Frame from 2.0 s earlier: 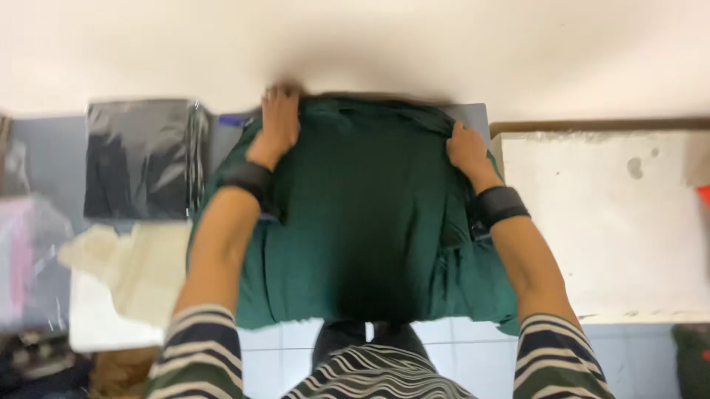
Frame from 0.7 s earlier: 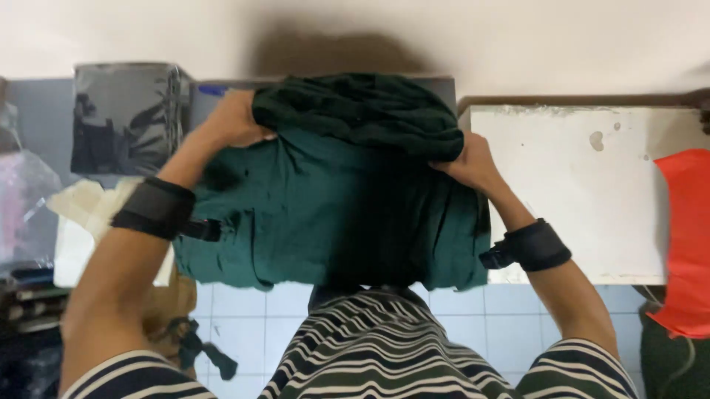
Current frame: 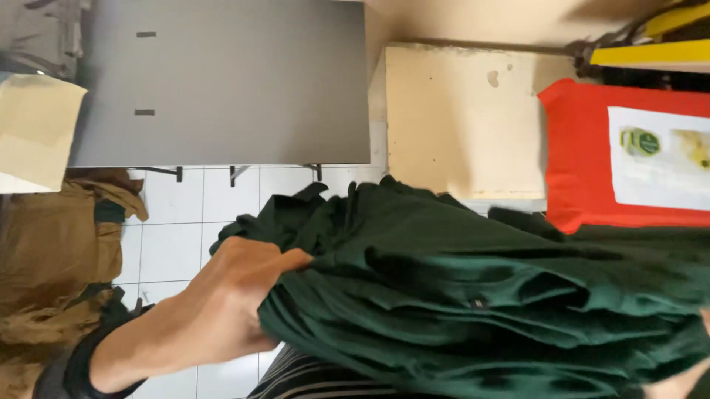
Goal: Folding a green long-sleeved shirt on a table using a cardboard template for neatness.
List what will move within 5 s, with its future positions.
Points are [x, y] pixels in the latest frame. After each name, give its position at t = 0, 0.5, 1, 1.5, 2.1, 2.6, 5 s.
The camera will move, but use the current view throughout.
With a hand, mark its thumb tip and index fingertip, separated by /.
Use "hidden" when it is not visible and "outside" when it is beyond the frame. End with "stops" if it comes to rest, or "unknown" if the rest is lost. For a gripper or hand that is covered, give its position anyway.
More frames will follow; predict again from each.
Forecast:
stack of green shirts: [466, 288] [509, 266] [397, 145] [379, 181] [378, 146] [375, 152] [473, 120]
left hand: [302, 319]/[310, 281] [358, 238]/[362, 219] [372, 142]/[367, 92] [325, 239]/[289, 221] [313, 119]/[303, 119] [323, 59]/[323, 44] outside

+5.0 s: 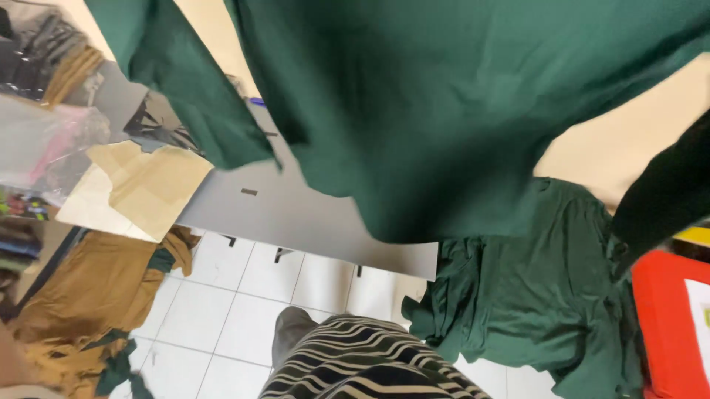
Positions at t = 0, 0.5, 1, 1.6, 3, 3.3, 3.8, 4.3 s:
green long-sleeved shirt: [433, 100] [432, 99] [449, 167] [356, 222] [359, 305] [386, 381] outside outside

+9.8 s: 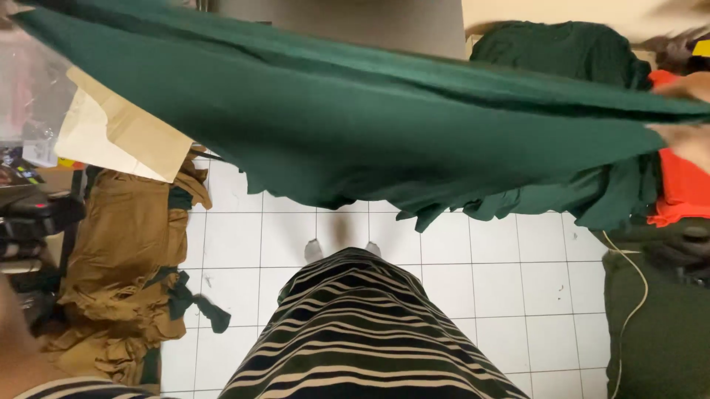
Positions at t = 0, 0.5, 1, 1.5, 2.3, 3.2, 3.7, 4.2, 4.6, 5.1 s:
green long-sleeved shirt: [355, 122] [369, 101] [377, 87] [343, 155] [344, 165] [331, 142] [345, 117] [374, 126] [358, 151] [322, 118]

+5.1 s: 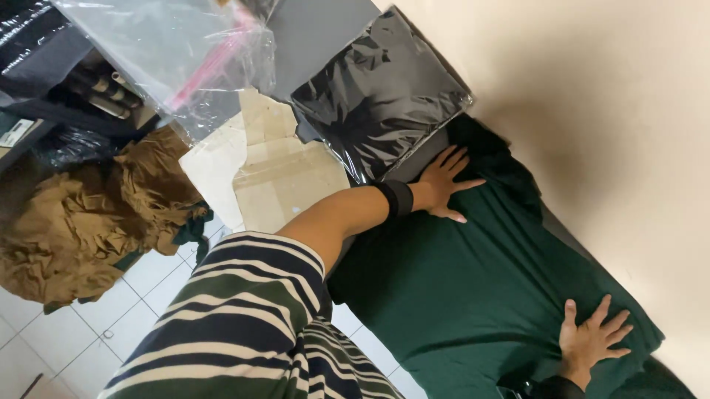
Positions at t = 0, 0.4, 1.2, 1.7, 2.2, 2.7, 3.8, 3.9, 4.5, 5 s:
green long-sleeved shirt: [483, 294] [566, 309] [566, 309] [566, 309] [566, 309] [566, 309] [510, 353] [511, 353] [523, 371] [523, 371]
cardboard folding template: [283, 172] [283, 172] [381, 183] [323, 216] stops
left hand: [463, 223]/[483, 181] [449, 223]/[468, 202] [314, 179]/[323, 149] [317, 177]/[307, 145] [436, 292]/[440, 279] [456, 334]/[472, 305] [385, 305]/[377, 306] [400, 308]/[390, 305] [505, 292]/[517, 274] [524, 229]/[509, 205]
right hand: [570, 299]/[609, 296] [558, 276]/[596, 266] [401, 235]/[444, 215] [417, 268]/[444, 252] outside outside outside outside outside [636, 383]/[667, 376]

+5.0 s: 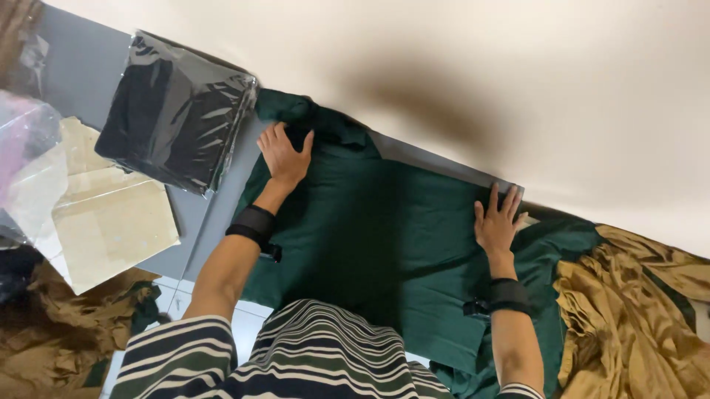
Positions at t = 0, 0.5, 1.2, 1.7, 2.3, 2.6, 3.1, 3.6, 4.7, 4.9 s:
green long-sleeved shirt: [372, 244] [364, 240] [364, 241] [364, 241] [364, 241] [364, 241] [364, 241] [374, 227] stops
blue thread snips: hidden [288, 94] [289, 101] [272, 116] [255, 131] [267, 88] [273, 81] stops
left hand: [313, 132]/[287, 119] [311, 158]/[315, 153] [292, 114]/[291, 95] [291, 118]/[289, 109] [294, 124]/[293, 120] [308, 104]/[308, 96] [292, 138]/[287, 128] [335, 176]/[314, 164] [333, 131]/[321, 104] [329, 141]/[317, 114]

